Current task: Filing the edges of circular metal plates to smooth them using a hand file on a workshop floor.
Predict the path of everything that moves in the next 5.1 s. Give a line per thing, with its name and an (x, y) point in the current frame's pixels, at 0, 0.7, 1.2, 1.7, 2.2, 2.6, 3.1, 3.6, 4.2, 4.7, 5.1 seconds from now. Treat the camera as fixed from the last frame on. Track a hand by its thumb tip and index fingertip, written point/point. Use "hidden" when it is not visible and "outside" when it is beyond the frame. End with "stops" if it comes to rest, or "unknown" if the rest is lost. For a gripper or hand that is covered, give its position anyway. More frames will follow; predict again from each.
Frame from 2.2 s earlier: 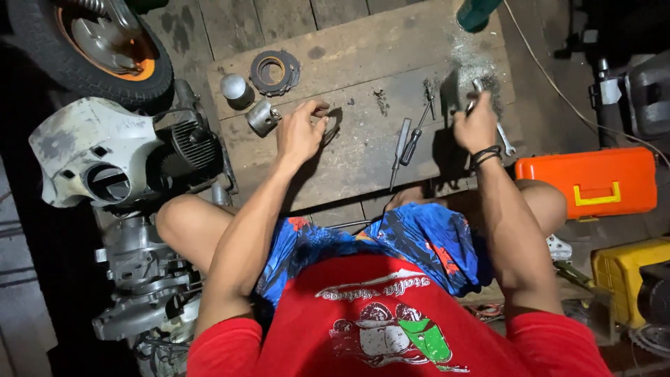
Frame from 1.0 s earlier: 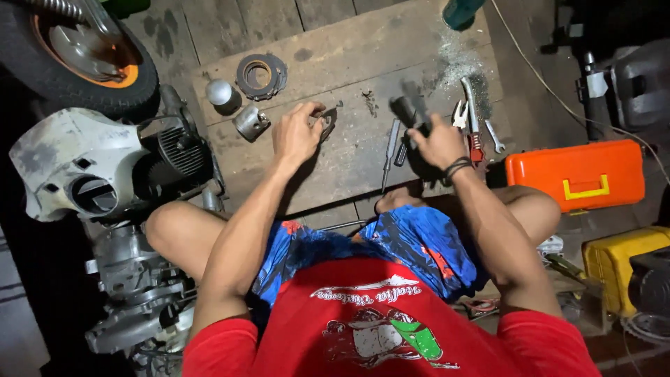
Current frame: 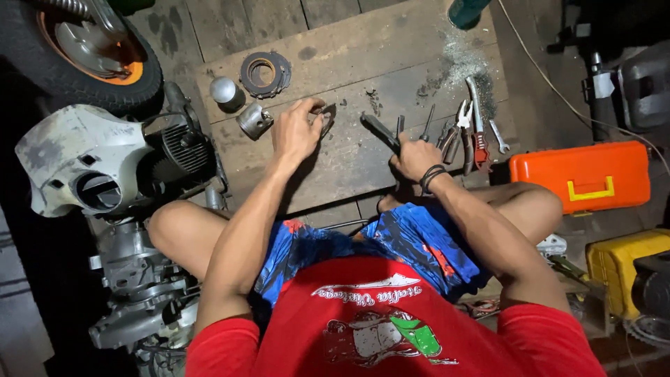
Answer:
black-handled brush: (384, 134) (380, 113) (333, 161) (344, 158) (370, 150) (389, 114) (405, 96) (330, 152) (312, 140) (365, 81) (328, 104)
thin ring-shaped metal plate: (327, 117) (288, 90) (271, 98) (273, 97) (275, 100) (276, 99) (276, 100) (258, 106) stops
slim grey metal file: (400, 136) (410, 139) (421, 143) stops
black-handled screwdriver: (426, 128) (430, 136) (433, 143) stops
left hand: (320, 120)/(323, 107) (281, 95)/(279, 78) (264, 104)/(260, 88) (266, 104)/(262, 88) (267, 106)/(264, 91) (268, 105)/(264, 89) (268, 106)/(265, 89) (247, 111)/(243, 97) (243, 109)/(239, 95) (252, 109)/(248, 95) (250, 112)/(245, 97)
right hand: (395, 158)/(408, 151) (398, 127)/(402, 119) (360, 165)/(354, 158) (373, 163)/(374, 159) (398, 148)/(392, 142) (418, 129)/(416, 114) (426, 113)/(433, 111) (357, 160)/(364, 153) (341, 154)/(344, 145) (385, 111)/(393, 102) (358, 127)/(362, 120)

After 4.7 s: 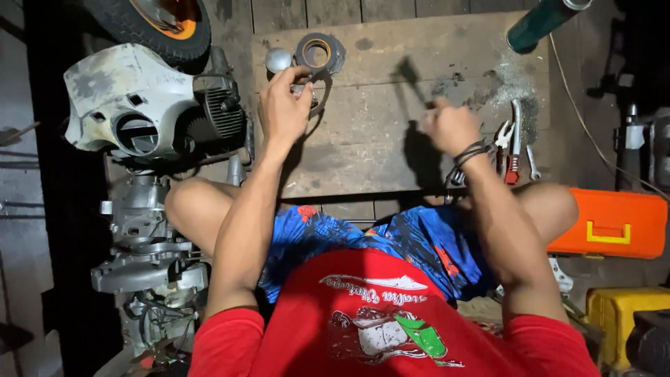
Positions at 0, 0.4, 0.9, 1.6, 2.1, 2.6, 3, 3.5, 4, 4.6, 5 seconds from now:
black-handled brush: (417, 86) (374, 101) (385, 79) (443, 65) (479, 71) (471, 74) (419, 60) (503, 66) (483, 60) (453, 90) (433, 98)
thin ring-shaped metal plate: (317, 84) (316, 88) (327, 81) (324, 87) (330, 86) (327, 88) (328, 90) (324, 85) (329, 84) (336, 83) (340, 87)
left hand: (310, 87)/(311, 73) (308, 91)/(308, 74) (320, 88)/(323, 71) (317, 94)/(319, 79) (322, 94)/(326, 78) (318, 96)/(321, 81) (322, 98)/(324, 82) (316, 95)/(317, 79) (322, 95)/(323, 77) (327, 94)/(330, 78) (331, 97)/(335, 81)
right hand: (431, 119)/(438, 112) (399, 130)/(404, 124) (398, 109)/(407, 99) (452, 98)/(458, 92) (486, 100)/(492, 100) (478, 104)/(490, 109) (435, 95)/(439, 87) (502, 92)/(511, 97) (483, 91)/(490, 99) (467, 122)/(475, 123) (451, 126)/(454, 123)

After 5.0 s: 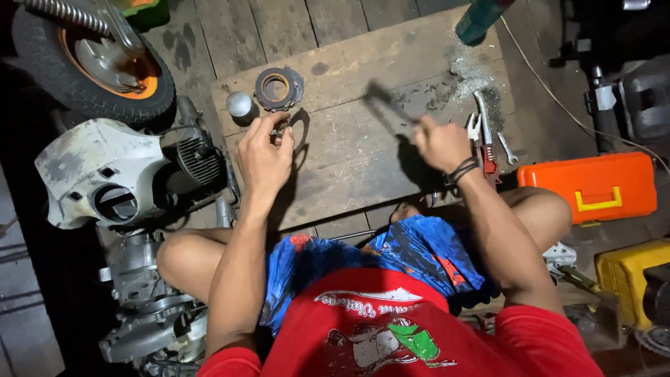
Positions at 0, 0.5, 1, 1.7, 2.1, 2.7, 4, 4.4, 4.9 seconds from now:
black-handled brush: (394, 107) (440, 89) (443, 104) (432, 106) (467, 106) (452, 100) (387, 129) (350, 128) (437, 83)
thin ring-shaped metal plate: (294, 121) (304, 123) (304, 124) (307, 122) (308, 122) (310, 121) (284, 116) (275, 115) (277, 113)
left hand: (288, 132)/(288, 117) (298, 133)/(299, 119) (299, 134)/(299, 120) (301, 131)/(302, 116) (303, 132)/(303, 117) (304, 130)/(305, 115) (278, 125)/(276, 111) (270, 121)/(266, 106) (272, 123)/(268, 108)
right hand: (417, 130)/(421, 126) (449, 119)/(461, 125) (461, 127)/(472, 132) (458, 133)/(460, 125) (486, 131)/(492, 130) (481, 130)/(480, 120) (417, 142)/(426, 149) (376, 148)/(381, 141) (447, 113)/(457, 104)

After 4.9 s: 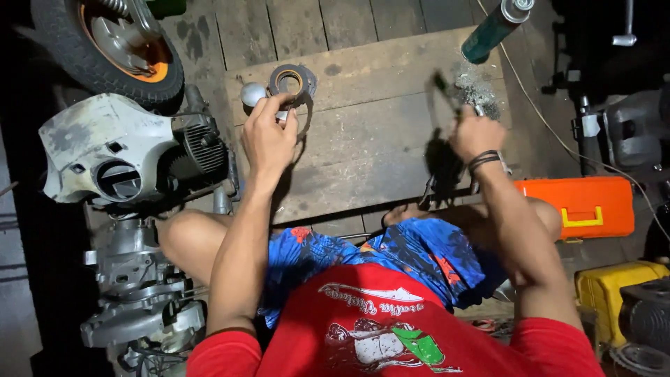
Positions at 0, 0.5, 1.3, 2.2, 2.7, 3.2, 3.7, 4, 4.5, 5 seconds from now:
black-handled brush: (448, 94) (411, 92) (457, 80) (454, 81) (416, 61) (414, 62) (460, 66) (439, 54) (463, 73) (412, 85)
thin ring-shaped metal plate: (299, 105) (295, 108) (284, 110) (287, 100) (292, 106) (294, 107) (297, 109) (298, 109) (295, 111) (292, 113)
left hand: (293, 115)/(292, 99) (288, 115)/(288, 100) (278, 118)/(276, 101) (285, 107)/(283, 91) (288, 112)/(287, 95) (290, 112)/(291, 97) (290, 113)/(290, 98) (291, 112)/(292, 97) (290, 115)/(291, 100) (290, 120)/(288, 105)
right hand: (456, 124)/(466, 117) (429, 117)/(436, 120) (456, 109)/(467, 106) (454, 108)/(461, 107) (421, 87)/(427, 81) (419, 93)/(427, 91) (462, 93)/(472, 86) (454, 83)/(452, 80) (479, 96)/(479, 105) (431, 115)/(440, 111)

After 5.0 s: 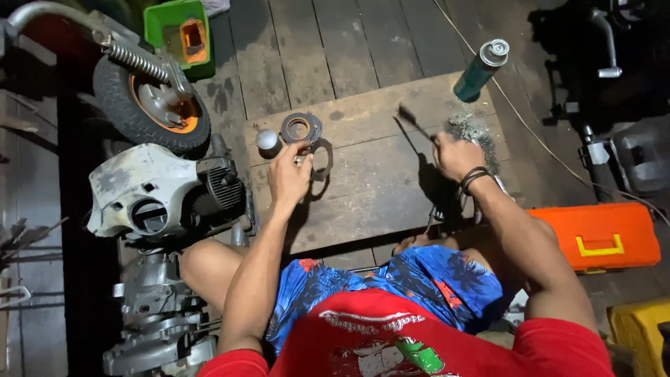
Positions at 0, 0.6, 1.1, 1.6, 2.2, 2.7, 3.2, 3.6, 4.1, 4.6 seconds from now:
black-handled brush: (418, 126) (410, 137) (415, 138) (416, 148) (413, 148) (415, 148) (420, 142) stops
right hand: (438, 150)/(446, 147) (431, 162)/(438, 154) (433, 161)/(447, 167) (432, 176)/(439, 173) (428, 175)/(434, 174) (432, 175)/(439, 174) (442, 160)/(449, 162) (440, 163)/(447, 165) (438, 164)/(446, 165) (437, 161)/(440, 162)

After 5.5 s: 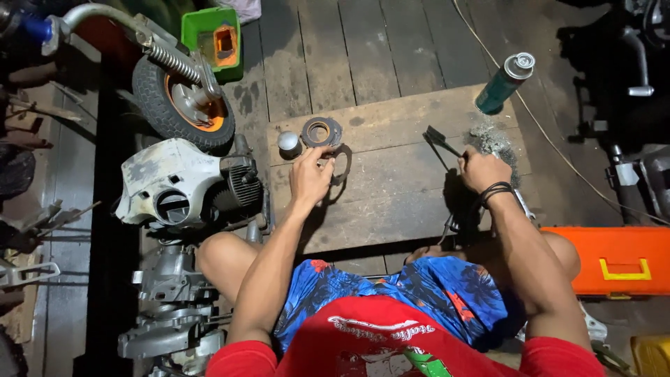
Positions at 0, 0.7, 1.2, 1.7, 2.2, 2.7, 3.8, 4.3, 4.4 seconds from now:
black-handled brush: (444, 142) (442, 150) (445, 152) (434, 154) (433, 158) (431, 156) (416, 181) (433, 152) (425, 168)
left hand: (333, 164)/(334, 153) (332, 163)/(334, 151) (331, 163)/(334, 151) (331, 162)/(334, 151) (331, 162)/(333, 151) (332, 163)/(334, 151) (336, 163)/(337, 152) (317, 151)/(309, 138) (318, 151)/(310, 137)
right hand: (463, 161)/(467, 155) (475, 156)/(478, 161) (472, 158)/(479, 158) (463, 164)/(467, 161) (461, 168)/(464, 165) (462, 165)/(464, 161) (452, 182)/(448, 179) (463, 167)/(463, 164) (456, 177)/(456, 175)

